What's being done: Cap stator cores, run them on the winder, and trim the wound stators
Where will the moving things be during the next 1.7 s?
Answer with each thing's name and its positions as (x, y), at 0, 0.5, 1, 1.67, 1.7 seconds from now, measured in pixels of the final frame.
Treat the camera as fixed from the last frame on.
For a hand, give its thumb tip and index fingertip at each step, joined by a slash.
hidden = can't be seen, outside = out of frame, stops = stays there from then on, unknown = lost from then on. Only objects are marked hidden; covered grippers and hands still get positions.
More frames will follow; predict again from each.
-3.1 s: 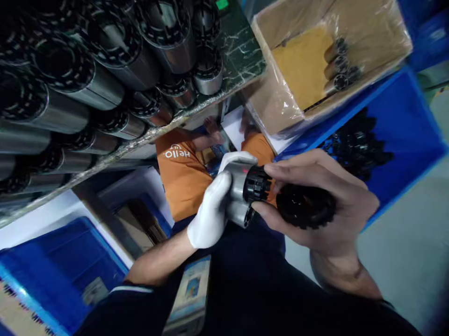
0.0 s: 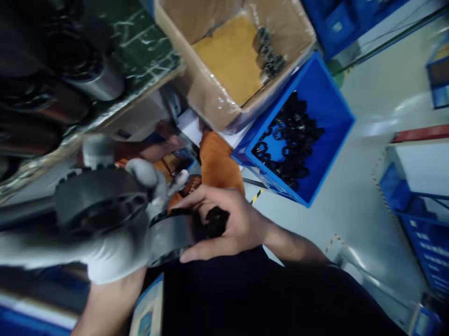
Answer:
steel stator core: hidden hidden (201, 177) (178, 197) (177, 197)
steel stator core: (170, 238) (192, 218) (208, 203) (188, 229) (187, 229)
handful of black plastic end caps: (214, 221) (277, 149) (293, 160) (230, 202) (229, 203)
right hand: (182, 274)/(171, 216) (265, 148)/(264, 145) (265, 163)/(274, 149) (191, 222)/(193, 181) (188, 223)/(191, 182)

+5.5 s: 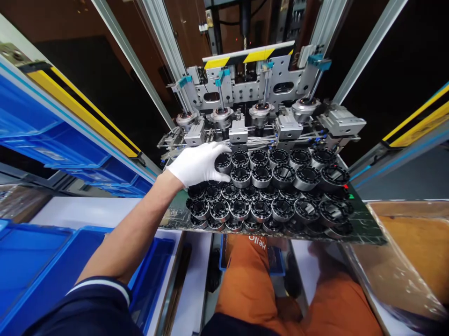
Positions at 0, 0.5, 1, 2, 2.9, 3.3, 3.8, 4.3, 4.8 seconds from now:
steel stator core: hidden hidden hidden hidden hidden (342, 319) (354, 323) outside outside
left hand: (228, 178)/(228, 151) (207, 175)/(203, 153) (266, 292)/(302, 269) unknown

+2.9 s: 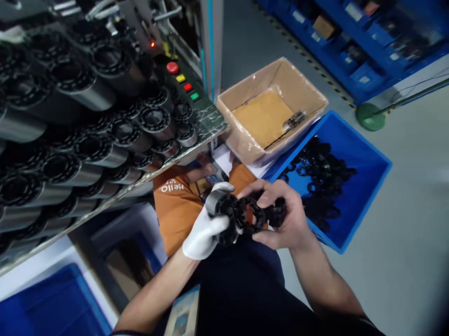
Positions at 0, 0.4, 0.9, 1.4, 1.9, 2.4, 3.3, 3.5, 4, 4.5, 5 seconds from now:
steel stator core: hidden (185, 212) (187, 210) (195, 212) (204, 214) (204, 205) (191, 197) (195, 197) (209, 202) (219, 205) (230, 200)
steel stator core: hidden hidden (191, 239) (192, 240) (198, 242) (203, 241) (195, 225) (197, 225) (208, 215) (220, 228) (231, 221)
handful of black plastic end caps: (269, 215) (240, 213) (217, 218) (221, 216) (229, 218) (226, 226) (224, 232) (227, 234) (228, 226) (269, 220) (291, 185)
right hand: (253, 243)/(264, 207) (218, 231)/(216, 200) (203, 229)/(196, 198) (208, 225)/(190, 213) (216, 224)/(202, 218) (209, 234)/(209, 219) (202, 240)/(199, 213) (206, 238)/(200, 216) (208, 230)/(217, 203) (263, 203)/(261, 180) (282, 184)/(286, 183)

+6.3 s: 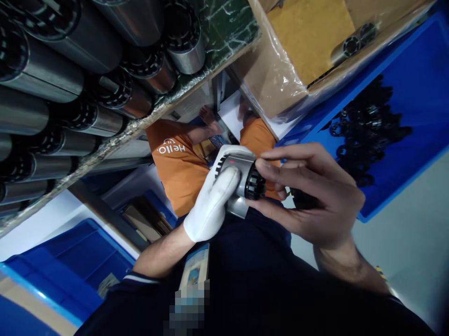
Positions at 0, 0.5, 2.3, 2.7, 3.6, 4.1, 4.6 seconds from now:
steel stator core: (239, 175) (218, 154) hidden hidden hidden hidden hidden
steel stator core: (238, 206) (233, 191) hidden hidden hidden hidden hidden
left hand: (236, 161)/(248, 159) (233, 145)/(231, 139) unknown
right hand: (248, 194)/(253, 165) (279, 205)/(289, 184) unknown

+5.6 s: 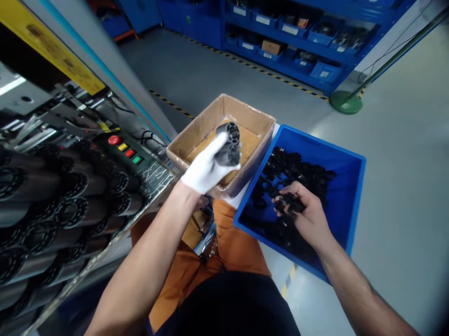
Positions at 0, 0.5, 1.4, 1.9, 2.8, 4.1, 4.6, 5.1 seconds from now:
steel stator core: (229, 134) (134, 308) outside (106, 330) (77, 329) (89, 318) (140, 286) (137, 301)
steel stator core: (228, 155) outside outside outside outside (163, 296) (151, 311) (142, 331)
handful of black plastic end caps: (289, 204) outside outside outside outside (180, 317) (168, 323) outside
left hand: (230, 138)/(241, 141) (129, 272)/(181, 249) (96, 320)/(146, 281) outside/(148, 285) (75, 305)/(135, 270) (125, 290)/(130, 264) (137, 266)/(177, 261) unknown
right hand: (276, 204)/(281, 202) (163, 331)/(143, 328) outside unknown

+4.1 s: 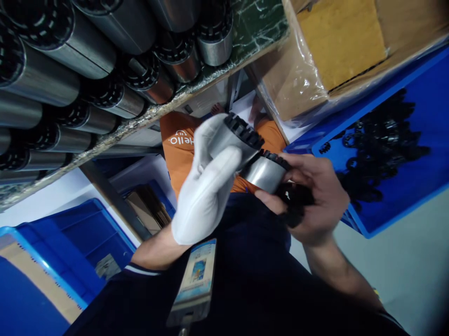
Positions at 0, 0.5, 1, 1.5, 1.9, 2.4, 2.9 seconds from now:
steel stator core: (230, 140) (233, 153) (240, 163) (251, 177) (250, 179) (226, 154) (241, 144)
steel stator core: (265, 173) (243, 182) (245, 193) (249, 209) (250, 209) (239, 184) (246, 180)
handful of black plastic end caps: (295, 198) (300, 197) (306, 211) (300, 213) (308, 224) (288, 180) (265, 182)
left hand: (243, 140)/(236, 115) (217, 133)/(250, 153) unknown
right hand: (253, 196)/(284, 156) (266, 174)/(272, 164) (279, 191)/(271, 151) (259, 201)/(277, 171) (264, 202)/(276, 173) (283, 191)/(283, 170) (259, 202)/(270, 176)

